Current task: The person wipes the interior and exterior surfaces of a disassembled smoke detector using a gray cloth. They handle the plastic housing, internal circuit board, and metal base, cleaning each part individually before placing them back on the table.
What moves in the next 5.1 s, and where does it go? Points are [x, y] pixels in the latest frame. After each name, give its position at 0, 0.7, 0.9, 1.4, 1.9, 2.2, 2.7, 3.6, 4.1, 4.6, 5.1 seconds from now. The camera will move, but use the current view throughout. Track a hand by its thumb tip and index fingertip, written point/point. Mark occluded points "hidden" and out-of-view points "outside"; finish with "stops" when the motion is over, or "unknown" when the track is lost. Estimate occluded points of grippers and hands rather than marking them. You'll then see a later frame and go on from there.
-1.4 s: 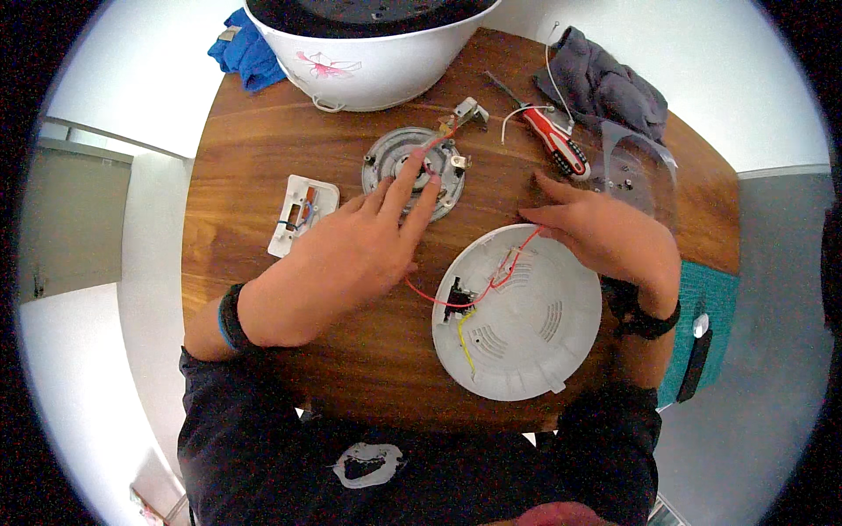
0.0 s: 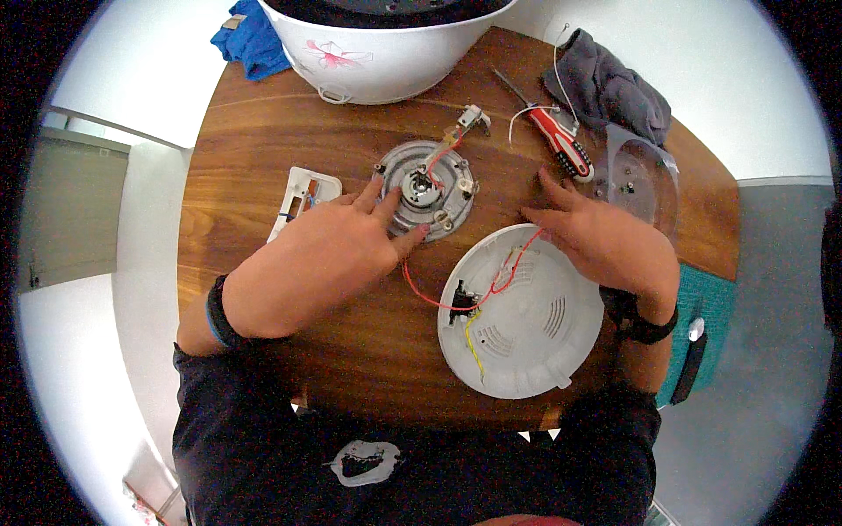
gray cloth: [610, 92] [610, 92] [610, 92] [610, 92] [610, 92] [610, 92] [610, 92] [519, 307] [544, 307] [588, 343] [621, 379]
long red wire with sleeve: [460, 309] [460, 309] [460, 309] [460, 309] [460, 309] [460, 309] [460, 309] [460, 309] [462, 302] [445, 293] [394, 243]
left hand: [374, 252]/[413, 220] [372, 266]/[418, 230] [369, 284]/[415, 238] [361, 277]/[420, 234] [360, 258]/[401, 229] [376, 259]/[418, 224] [389, 246]/[424, 224] [388, 250]/[426, 219] [427, 292]/[439, 273] [384, 291]/[409, 270] [345, 273]/[384, 233]
right hand: [549, 241]/[537, 220] [582, 330]/[593, 302] [596, 411]/[607, 390] [616, 400]/[630, 376] [525, 365]/[539, 348] [559, 256]/[573, 250] [620, 101]/[622, 73] [584, 321]/[554, 291] [567, 338]/[530, 289] [614, 282]/[602, 248] [648, 298]/[633, 275]

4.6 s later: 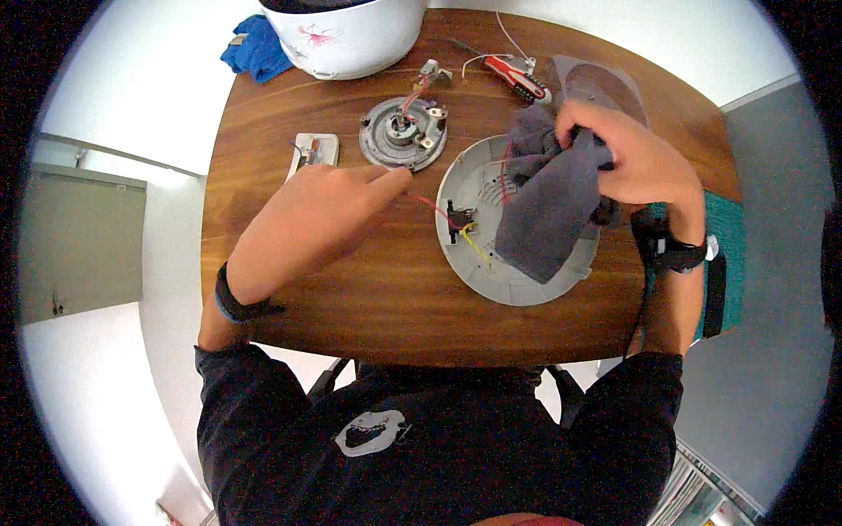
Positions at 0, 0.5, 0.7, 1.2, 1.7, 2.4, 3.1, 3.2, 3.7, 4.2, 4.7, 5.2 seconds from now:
round white plastic housing: [516, 221] [516, 221] [516, 221] [516, 221] [516, 221] [517, 221] [523, 233] [526, 242] [524, 243] [510, 244] [506, 228] [507, 216]
gray cloth: [553, 195] [579, 195] [614, 195] [639, 148] [647, 169] [527, 203] [514, 221] [517, 233] [557, 247] [544, 232] [550, 227] [547, 216]
long red wire with sleeve: [428, 204] [382, 177] [346, 170] stops
short red wire: [505, 168] [505, 168] [505, 168] [523, 171] [447, 104] [435, 117] stops
left hand: [373, 207]/[390, 182] [340, 202]/[369, 162] [421, 235]/[478, 208] [471, 217]/[487, 207] [446, 132]/[453, 118] [453, 241]/[475, 159] [442, 254]/[467, 194] [445, 260]/[468, 201] [452, 267]/[467, 207] [447, 264]/[464, 213] [426, 227]/[451, 213] [438, 250]/[457, 206]
right hand: [591, 178]/[565, 144] [624, 178]/[599, 157] [658, 177]/[638, 156] [699, 178]/[692, 141] [708, 197]/[699, 156] [569, 226]/[524, 183] [555, 226]/[509, 189] [568, 234]/[524, 195] [617, 255]/[605, 217] [593, 226]/[543, 200] [587, 212]/[555, 177] [582, 213]/[542, 183]

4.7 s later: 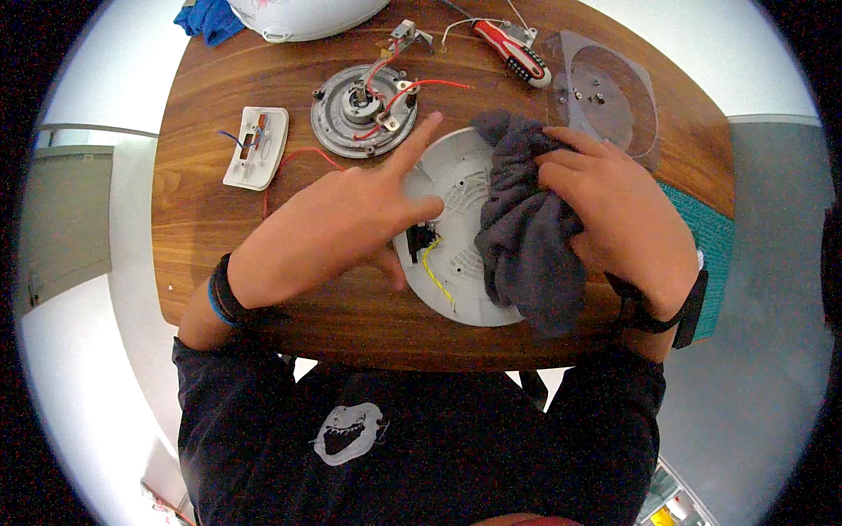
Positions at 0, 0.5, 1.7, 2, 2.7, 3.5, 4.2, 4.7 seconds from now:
round white plastic housing: [480, 227] [480, 215] [484, 210] [482, 210] [476, 206] [476, 212] [483, 207] [470, 205]
gray cloth: [529, 224] [524, 215] [499, 244] [514, 221] [463, 170] [481, 154] [453, 216] [473, 205]
left hand: [387, 221]/[418, 208] [401, 246]/[424, 199] [411, 256]/[437, 201] [410, 259]/[437, 201] [407, 242]/[411, 159] [411, 249]/[417, 175] [400, 239]/[409, 171] [405, 246]/[411, 179]
right hand: [575, 220]/[545, 177] [570, 221]/[529, 183] [541, 242]/[501, 206] [568, 215]/[532, 188] [486, 245]/[446, 168] [501, 185]/[468, 146] [498, 249]/[440, 215] [519, 232]/[462, 215]

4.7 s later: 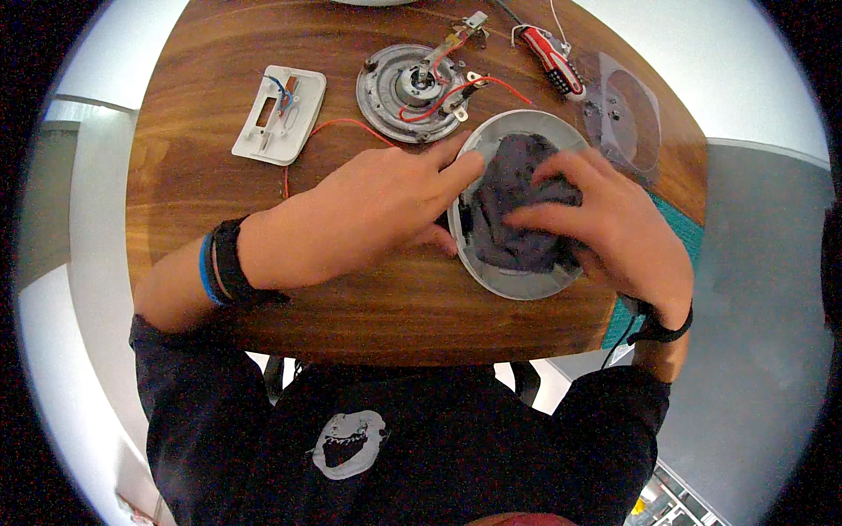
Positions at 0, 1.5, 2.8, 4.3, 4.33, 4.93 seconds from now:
round white plastic housing: [522, 204] [536, 200] [509, 188] stops
gray cloth: [524, 204] [655, 181] [526, 225] [534, 196] [533, 203] [518, 228]
left hand: [446, 239]/[466, 172] [451, 224]/[510, 181] [423, 259]/[490, 173] [419, 238]/[484, 187] [420, 237]/[484, 187] [410, 245]/[482, 182]
right hand: [562, 232]/[515, 212] [679, 214]/[693, 154] [562, 254]/[545, 196] [550, 225]/[549, 184] [551, 232]/[549, 193] [503, 270]/[488, 254]

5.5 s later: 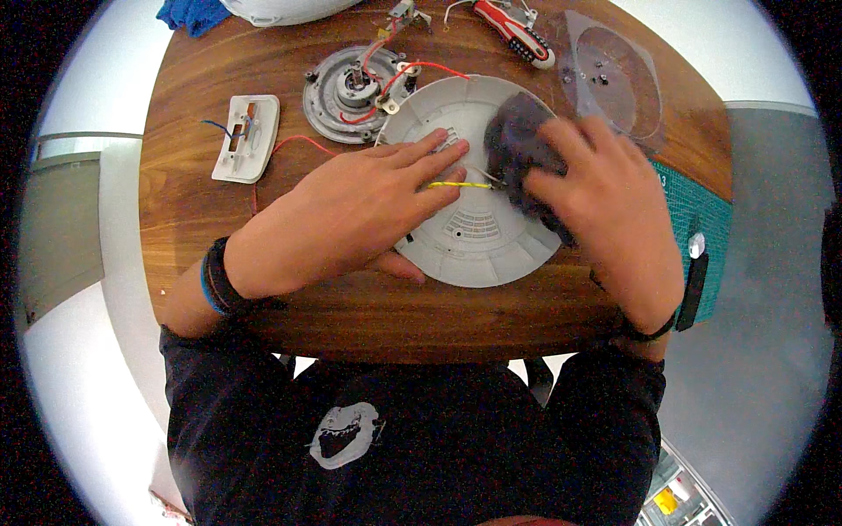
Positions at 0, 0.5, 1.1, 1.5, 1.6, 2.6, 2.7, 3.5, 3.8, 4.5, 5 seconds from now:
round white plastic housing: [474, 180] [475, 190] [475, 194] [477, 203] [477, 203] [477, 203] [477, 203] [482, 200] [484, 200] [486, 201] [483, 193]
gray cloth: [526, 158] [536, 196] [525, 195] [549, 196] [556, 192] [574, 172] [554, 174] [516, 171] [466, 176] [512, 246] [554, 162]
left hand: [402, 263]/[460, 178] [405, 232]/[456, 188] [396, 253]/[457, 198] [412, 242]/[456, 202] [416, 235]/[456, 200] [410, 270]/[454, 199] [399, 263]/[443, 207] [396, 246]/[408, 219] [394, 257]/[389, 244] [387, 239]/[381, 232] [392, 234]/[386, 226]
right hand: [549, 195]/[544, 183] [574, 226]/[536, 184] [564, 216]/[527, 161] [594, 210]/[554, 151] [603, 205]/[561, 145] [620, 209]/[568, 144] [613, 212]/[547, 153] [551, 189]/[512, 156] [501, 192]/[460, 170] [549, 268]/[513, 233] [577, 165]/[547, 124]

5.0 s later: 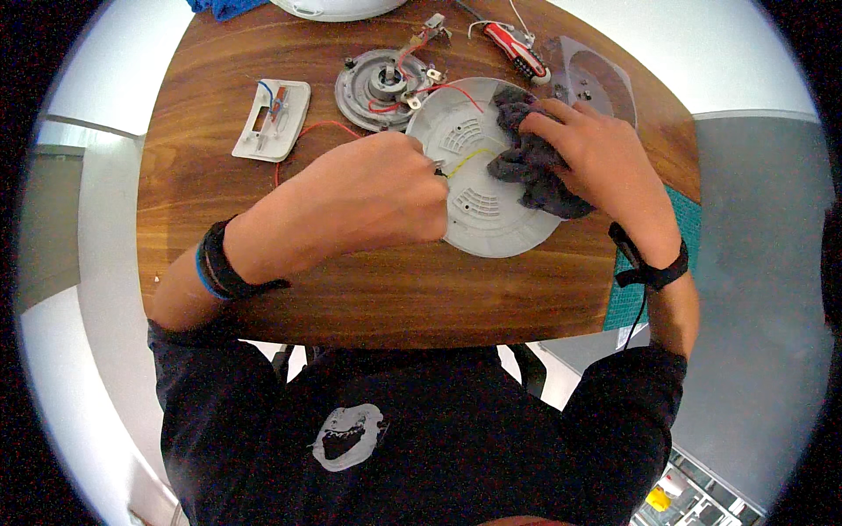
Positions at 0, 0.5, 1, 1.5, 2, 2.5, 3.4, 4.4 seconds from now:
round white plastic housing: [488, 167] [501, 168] [570, 126] [514, 104] [502, 105] [487, 98] [499, 113] [499, 80]
gray cloth: [537, 155] [595, 139] [679, 101] [499, 111] [470, 160] [535, 124] [550, 123] [534, 186]
left hand: [403, 210]/[398, 203] [435, 224]/[458, 212] [483, 141]/[471, 125] [444, 55]/[444, 76] [429, 53]/[426, 79] [421, 40]/[414, 62] [415, 43]/[423, 63] [396, 16]/[434, 32]
right hand: [555, 157]/[532, 124] [615, 134]/[626, 97] [674, 127]/[719, 96] [502, 180]/[495, 131] [478, 214]/[454, 196] [522, 159]/[525, 114] [543, 75]/[545, 59] [533, 267]/[519, 251]

